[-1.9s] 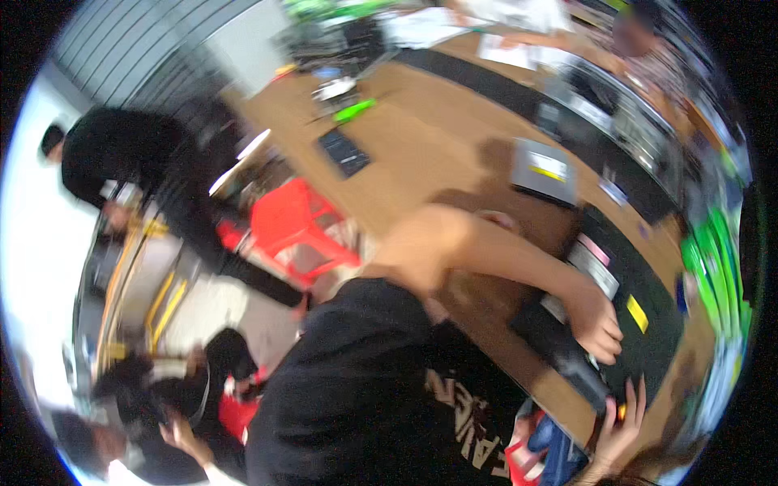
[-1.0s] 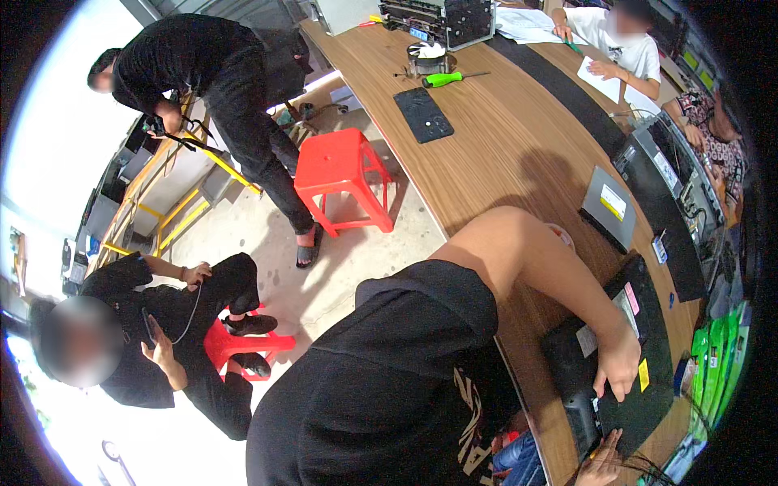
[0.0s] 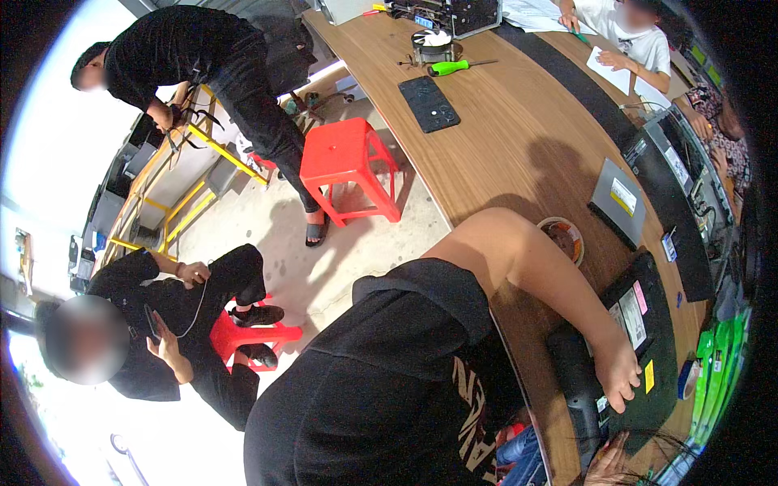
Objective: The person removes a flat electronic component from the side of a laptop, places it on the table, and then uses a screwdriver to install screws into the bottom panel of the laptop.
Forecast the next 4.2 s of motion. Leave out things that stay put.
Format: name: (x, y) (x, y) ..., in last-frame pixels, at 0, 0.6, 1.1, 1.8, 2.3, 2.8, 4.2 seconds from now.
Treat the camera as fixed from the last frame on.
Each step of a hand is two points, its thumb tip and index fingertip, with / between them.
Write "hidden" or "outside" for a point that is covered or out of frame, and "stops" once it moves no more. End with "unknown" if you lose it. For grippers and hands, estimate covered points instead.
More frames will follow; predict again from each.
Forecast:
left hand: (613, 397)/(619, 411) (611, 399)/(618, 410) (603, 400)/(616, 405) (605, 397)/(613, 401) (587, 387)/(601, 396) (676, 347)/(684, 347) (673, 323)/(675, 317)
right hand: (608, 442)/(626, 432) (606, 448)/(627, 441) (607, 446)/(625, 440) (611, 449)/(620, 447) (595, 457)/(608, 455) (598, 450)/(617, 449) (611, 466)/(619, 469)

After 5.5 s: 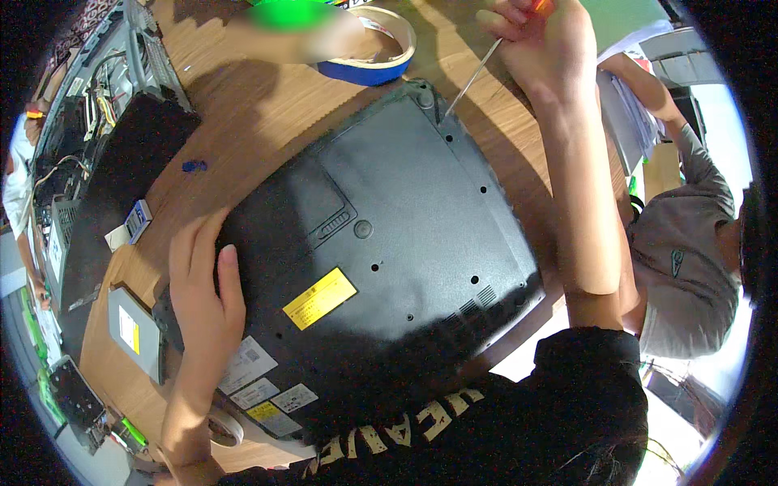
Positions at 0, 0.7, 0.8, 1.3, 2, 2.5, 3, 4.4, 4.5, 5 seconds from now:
screwdriver with yellow and red handle: (511, 29) (512, 84) (503, 86) (575, 108) (482, 353) (437, 356) (440, 362) (476, 300) (476, 302) (481, 306)
left hand: (224, 247)/(222, 212) (216, 242)/(217, 210) (217, 241)/(216, 211) (228, 235)/(220, 212) (229, 229)/(217, 214) (338, 355)/(327, 318) (346, 346)/(353, 329) (348, 347)/(349, 334) (353, 346)/(350, 333) (368, 350)/(352, 337)
right hand: outside (607, 27)/(596, 55) (602, 26)/(594, 52) (615, 112)/(604, 91) (530, 363)/(487, 348) (452, 368)/(436, 349) (446, 363)/(438, 349) (431, 311)/(456, 302) (427, 308)/(458, 300) (435, 303)/(467, 300)

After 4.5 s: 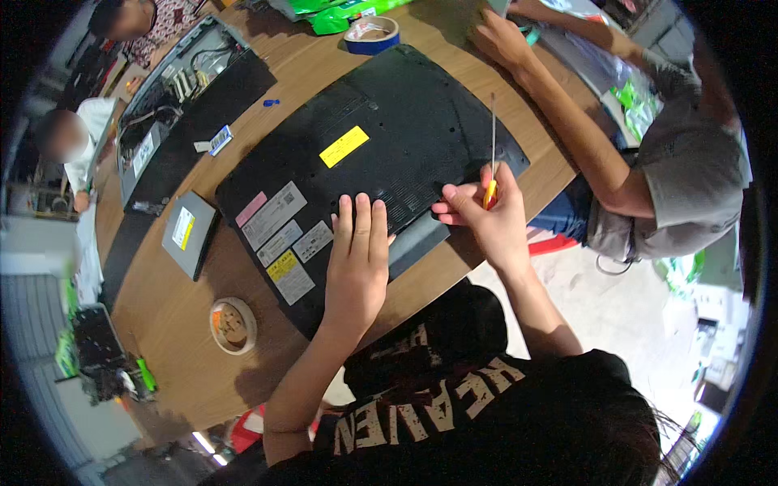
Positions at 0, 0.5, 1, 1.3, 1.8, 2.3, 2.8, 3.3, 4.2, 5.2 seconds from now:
black laptop: (357, 177) (357, 177) (357, 177) (357, 177) (357, 177) (357, 177) (357, 177) (357, 177) (357, 177) (381, 202)
screwdriver with yellow and red handle: (492, 181) (497, 180) (517, 183) (529, 160) (542, 130) (531, 146) (539, 138) (536, 123) (530, 92) (559, 188)
left hand: (386, 239)/(380, 201) (400, 241)/(383, 213) (411, 252)/(396, 236) (433, 238)/(418, 236) (446, 243)/(428, 221) (466, 242)/(451, 196) (488, 207)/(474, 166) (495, 216)/(484, 191) (377, 263)/(369, 232) (358, 319)/(361, 260)
right hand: (449, 187)/(477, 182) (456, 183)/(485, 181) (490, 183)/(506, 188) (507, 143)/(508, 119) (530, 139)/(531, 118) (515, 145)/(528, 135) (516, 145)/(532, 149) (515, 151)/(513, 120) (526, 102)/(521, 62) (555, 208)/(544, 177)

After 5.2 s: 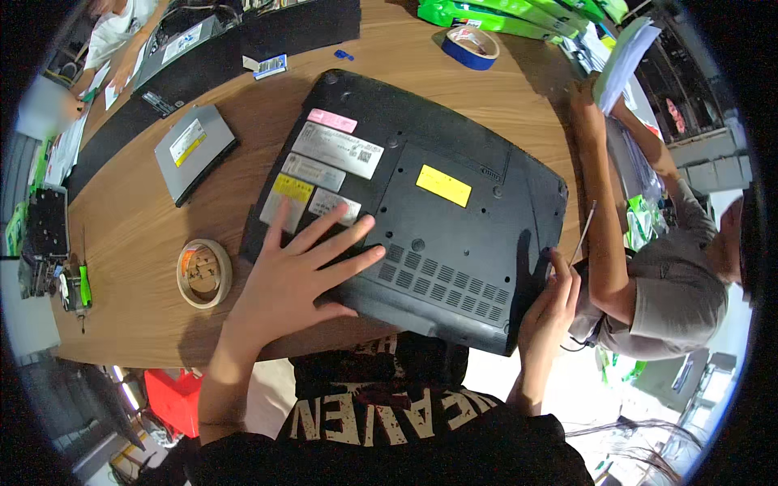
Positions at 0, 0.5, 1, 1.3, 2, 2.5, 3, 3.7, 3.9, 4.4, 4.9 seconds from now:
black laptop: (413, 207) (414, 203) (412, 199) (378, 203) (374, 205) (385, 218) (377, 195) stops
screwdriver with yellow and red handle: (571, 262) (571, 170) (581, 255) (546, 295) (564, 296) (575, 287) (551, 334) (468, 391) (470, 379) (480, 373) (472, 355)
left hand: (347, 313)/(379, 257) (363, 341)/(326, 272) (313, 261)/(280, 203) (314, 222)/(286, 171) (311, 333)/(274, 284) (343, 373)/(299, 314) (356, 379)/(325, 335) (293, 305)/(297, 281) (376, 320)/(395, 298) (447, 361)/(463, 355) (452, 353)/(460, 340)
right hand: (560, 277)/(564, 248) (569, 178)/(567, 179) (576, 257)/(566, 257) (545, 293)/(529, 291) (562, 308)/(570, 281) (605, 289)/(588, 279) (596, 342)/(564, 320) (473, 407)/(477, 399) (468, 395)/(480, 394) (472, 396)/(476, 396) (482, 380)/(511, 360)

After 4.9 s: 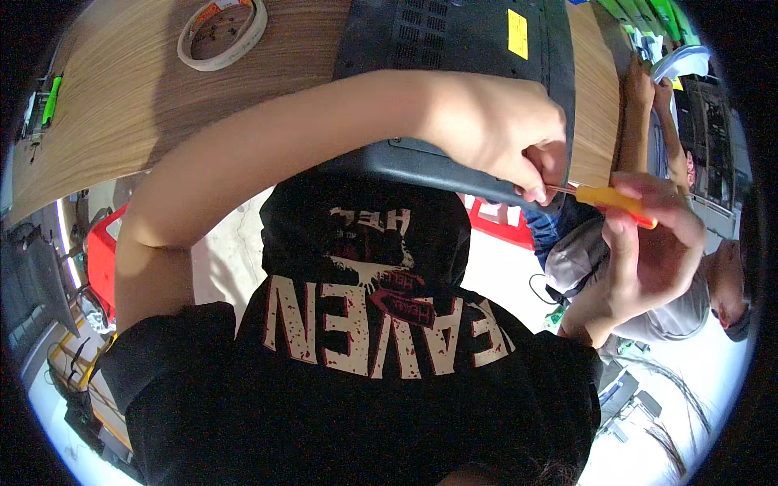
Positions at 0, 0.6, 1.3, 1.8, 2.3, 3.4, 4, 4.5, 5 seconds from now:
screwdriver with yellow and red handle: (579, 193) (569, 192) (598, 191) (577, 164) hidden (574, 200) (436, 167) (469, 180) (476, 189)
left hand: (538, 196)/(539, 191) (509, 182)/(528, 155) (430, 205)/(460, 178) (465, 185)/(493, 168) (517, 194)/(550, 172) (482, 186)/(489, 179) (464, 175)/(470, 172) (503, 186)/(493, 183) (499, 193)/(501, 189)
right hand: (612, 209)/(643, 191) (679, 196)/(630, 223) (703, 215)/(659, 246) (635, 314)/(601, 275) (625, 208)/(596, 193) (681, 235)/(592, 201) (536, 209)/(525, 209) (537, 207)/(526, 211) (493, 245)/(496, 245)

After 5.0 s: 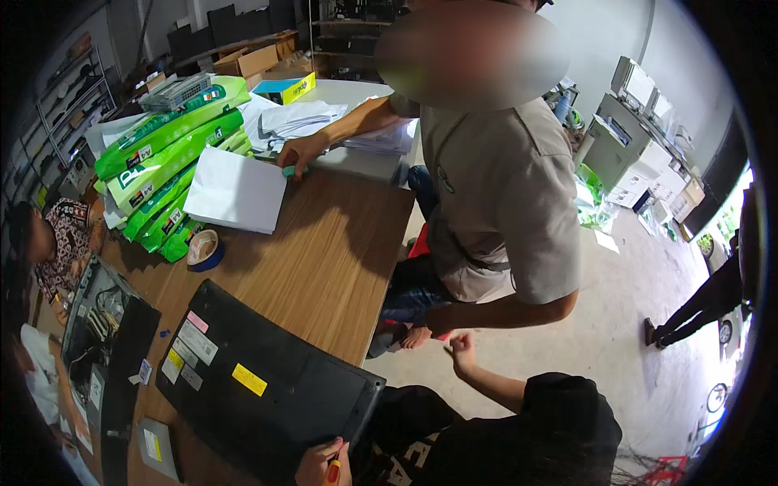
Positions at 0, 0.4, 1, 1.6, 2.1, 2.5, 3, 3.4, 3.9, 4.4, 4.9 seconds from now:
screwdriver with yellow and red handle: (334, 463) (346, 460) (332, 451) (331, 461) (333, 456) (332, 457) (331, 458) hidden hidden hidden (323, 443)
left hand: (345, 443)/(341, 444) (346, 441)/(337, 441) (342, 447)/(336, 442) (330, 449)/(333, 437) (332, 444)/(335, 434) (349, 443)/(341, 433) (342, 445)/(329, 444) (363, 451)/(348, 442) (344, 438)/(330, 428) (336, 441)/(329, 438) (337, 439)/(328, 435)
right hand: (445, 342)/(446, 338) (361, 469)/(339, 451) (336, 474)/(315, 470) (328, 467)/(313, 464) (334, 473)/(318, 471) outside (325, 481)/(307, 463) (363, 476)/(345, 480) (342, 456)/(316, 448) (335, 471)/(313, 455) (341, 468)/(314, 456)

